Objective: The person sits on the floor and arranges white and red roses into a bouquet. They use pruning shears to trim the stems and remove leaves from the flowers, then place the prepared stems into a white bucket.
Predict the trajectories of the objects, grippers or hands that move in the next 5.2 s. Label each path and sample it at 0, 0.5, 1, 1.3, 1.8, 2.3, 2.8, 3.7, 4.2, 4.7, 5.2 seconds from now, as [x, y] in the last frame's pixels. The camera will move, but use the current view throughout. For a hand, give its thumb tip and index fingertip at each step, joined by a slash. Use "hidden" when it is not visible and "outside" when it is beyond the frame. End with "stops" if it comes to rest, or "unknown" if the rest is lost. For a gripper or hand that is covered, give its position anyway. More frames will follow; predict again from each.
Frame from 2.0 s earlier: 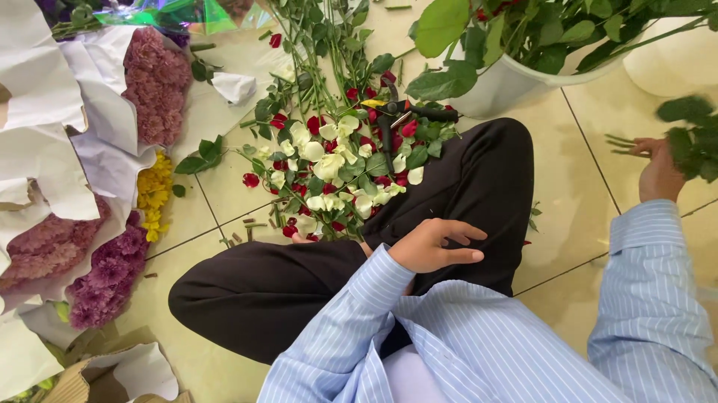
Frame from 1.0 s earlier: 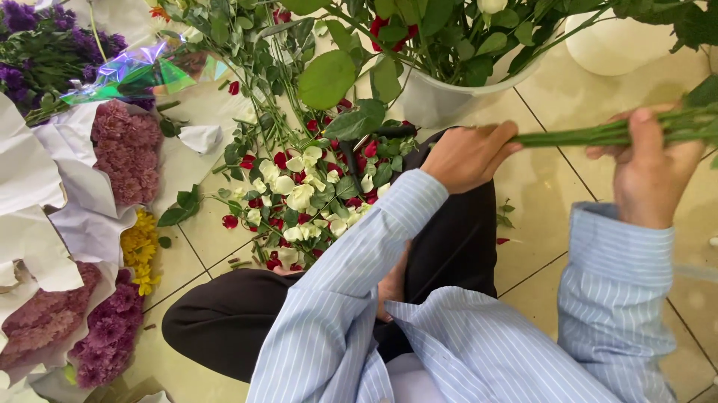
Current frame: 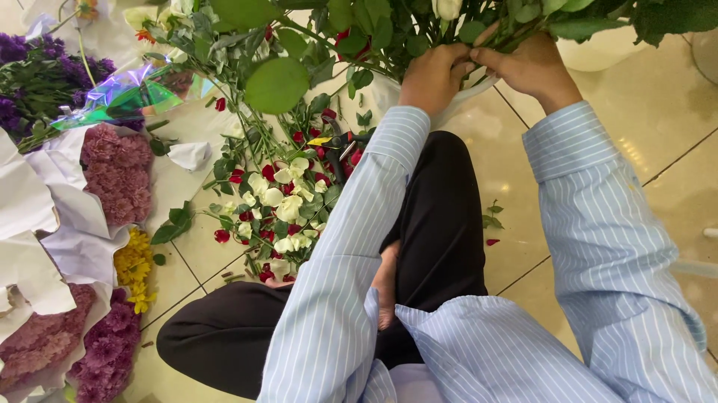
bunch of leafy trimmed roses: [527, 25] [534, 30] [534, 26] [539, 27] [557, 39] [556, 34] [556, 46] [510, 53] hidden hidden hidden
left hand: [469, 66]/[473, 60] [456, 75]/[454, 65] [444, 75]/[454, 61] [442, 83]/[447, 53] [444, 82]/[448, 56] [443, 83]/[445, 38] [449, 102]/[443, 61] [403, 229]/[398, 203] [392, 279]/[387, 236] [293, 257]/[282, 237] [271, 245]/[264, 236]
right hand: [479, 44]/[482, 44] [469, 58]/[479, 45] [481, 61]/[495, 37] [475, 71]/[496, 32] [497, 121]/[519, 73] [570, 45]/[574, 50] [542, 81]/[540, 74] [434, 104]/[440, 93] [374, 195]/[377, 188] [348, 195]/[356, 173] [273, 134]/[294, 118]

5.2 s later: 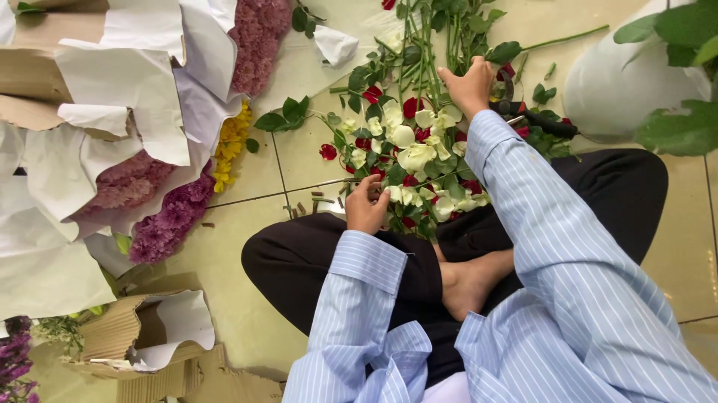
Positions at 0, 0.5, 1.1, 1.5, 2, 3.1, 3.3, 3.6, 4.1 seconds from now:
bunch of long-stemmed white roses: [460, 39] [429, 33] [436, 52] [431, 54] [395, 40] [410, 53] [415, 57] [412, 56] [415, 66]
right hand: [439, 67]/[469, 60] [428, 58]/[440, 45] [435, 48]/[444, 56] [424, 64]/[449, 47] [396, 63]/[430, 38] [439, 79]/[437, 76] [436, 81]/[437, 82] [432, 83]/[439, 71] [437, 93]/[442, 86]

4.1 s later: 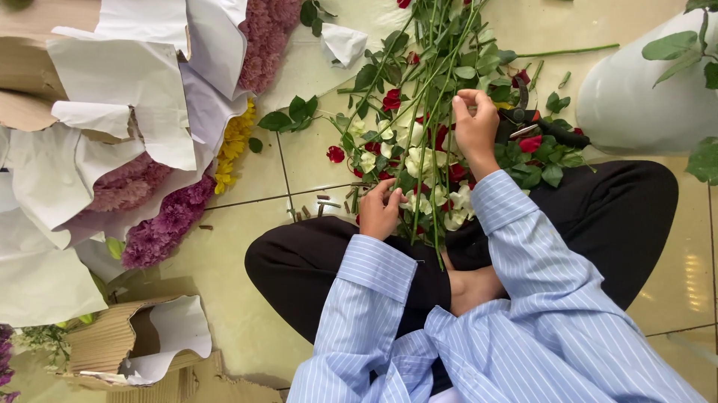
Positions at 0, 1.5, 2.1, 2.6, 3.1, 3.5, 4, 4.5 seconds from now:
bunch of long-stemmed white roses: [447, 73] [487, 76] [509, 66] [468, 68] [483, 83] [486, 102] [468, 124] [469, 143]
left hand: [399, 193]/[401, 183] [419, 149]/[417, 145] [416, 177]/[402, 157] [416, 183]/[414, 169] [414, 182]/[412, 169] [454, 189]/[447, 178] [453, 216]/[456, 201] [453, 211]/[455, 201]
right hand: [456, 99]/[461, 91] [472, 111]/[464, 118] [481, 99]/[476, 104] [434, 132]/[437, 136] [474, 128]/[461, 134] [474, 148]/[456, 152] [465, 157]/[455, 166] [462, 206]/[453, 199]

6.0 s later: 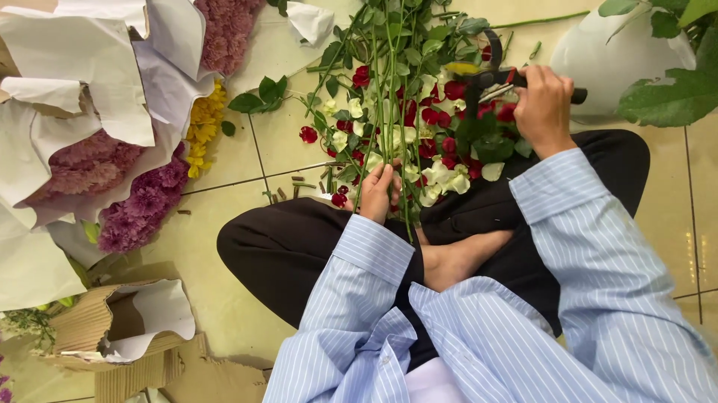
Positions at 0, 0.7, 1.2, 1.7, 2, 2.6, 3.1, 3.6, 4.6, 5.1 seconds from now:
black and yellow pruning shears: [496, 81] [535, 189] [513, 195] [496, 209] [458, 217] [446, 220] [455, 230] [526, 141] [494, 74] [494, 74]
bunch of long-stemmed white roses: [390, 90] [399, 84] [400, 99] [403, 103] [405, 103] [412, 103] [419, 104] [423, 95] [433, 86] [419, 94]
left hand: [390, 165]/[401, 159] [394, 169]/[401, 175] [400, 195]/[392, 161] [406, 196]/[409, 184] [408, 199]/[405, 193] [421, 202]/[414, 197] [424, 211]/[419, 210] [359, 175]/[349, 175] [401, 178]/[395, 169] [403, 190]/[397, 171]
right hand: [523, 86]/[520, 76] [555, 175]/[541, 156] [497, 244]/[531, 190] [493, 238]/[489, 234] [467, 243]/[463, 221] [452, 240]/[457, 233] [458, 248]/[466, 246] [512, 180]/[527, 145] [427, 114]/[432, 111] [402, 147]/[407, 139]

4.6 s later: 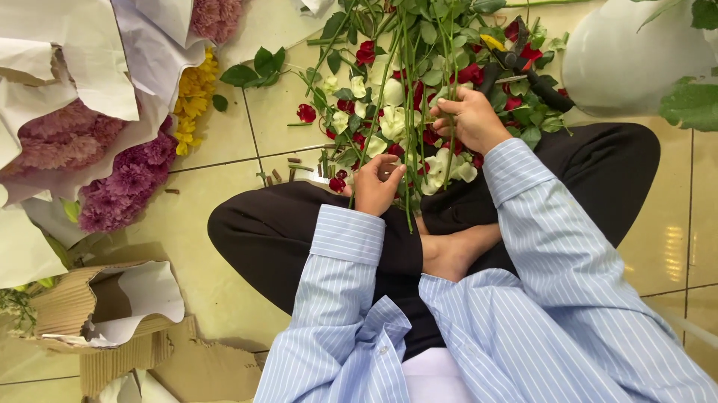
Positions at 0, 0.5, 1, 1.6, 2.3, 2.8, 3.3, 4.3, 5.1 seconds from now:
bunch of long-stemmed white roses: [447, 73] [431, 81] [442, 65] [435, 93] [465, 215] [452, 205] [453, 203] [453, 212] [449, 212]
left hand: [405, 169]/[398, 159] [406, 181]/[400, 161] [405, 180]/[400, 159] [389, 152]/[391, 143] [374, 157]/[380, 176] [450, 171]/[451, 166] [456, 186]/[447, 182] [437, 191]/[434, 187] [430, 193]/[430, 191]
right hand: [435, 101]/[441, 99] [406, 136]/[412, 128] [441, 95]/[433, 105] [499, 183]/[495, 201] [479, 186]/[483, 173] [451, 199]/[452, 195] [435, 179]/[449, 177] [429, 183]/[440, 178] [434, 182]/[437, 174]

